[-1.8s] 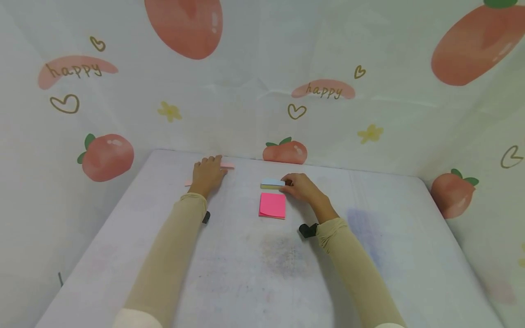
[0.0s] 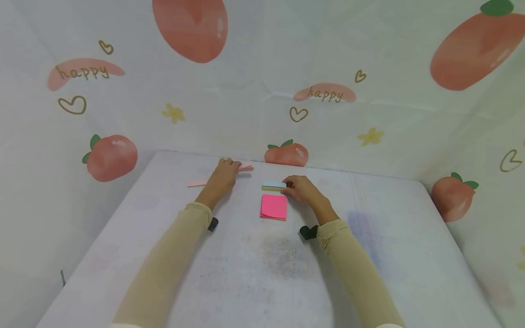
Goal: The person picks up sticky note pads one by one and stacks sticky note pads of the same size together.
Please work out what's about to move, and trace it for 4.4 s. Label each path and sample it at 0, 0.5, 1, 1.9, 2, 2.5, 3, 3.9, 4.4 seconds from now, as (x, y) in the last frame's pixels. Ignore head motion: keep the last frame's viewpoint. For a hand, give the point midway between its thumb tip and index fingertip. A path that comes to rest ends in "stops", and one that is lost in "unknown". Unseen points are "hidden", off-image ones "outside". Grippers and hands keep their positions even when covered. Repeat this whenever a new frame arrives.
narrow light pink sticky note pad: (243, 169) (257, 172) (267, 175) (276, 174) (275, 174) (276, 172) (276, 174) (275, 177) (274, 180)
left hand: (235, 170) (249, 172) (259, 176) (268, 176) (269, 176) (268, 173) (268, 175) (265, 178) (265, 180)

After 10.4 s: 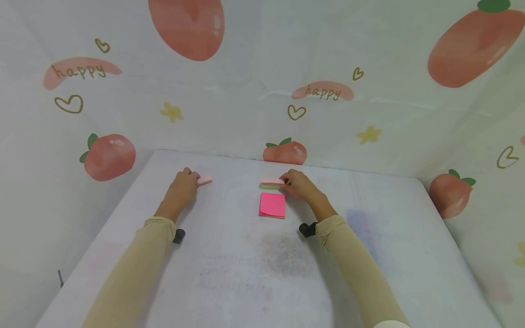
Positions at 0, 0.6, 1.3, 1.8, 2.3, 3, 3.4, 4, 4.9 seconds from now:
narrow light pink sticky note pad: (202, 179) (208, 174) (227, 170) (241, 168) (255, 168) (269, 171) (271, 172) stops
left hand: (194, 182) (199, 178) (218, 172) (235, 170) (249, 169) (262, 173) (262, 173) (266, 175) (267, 171)

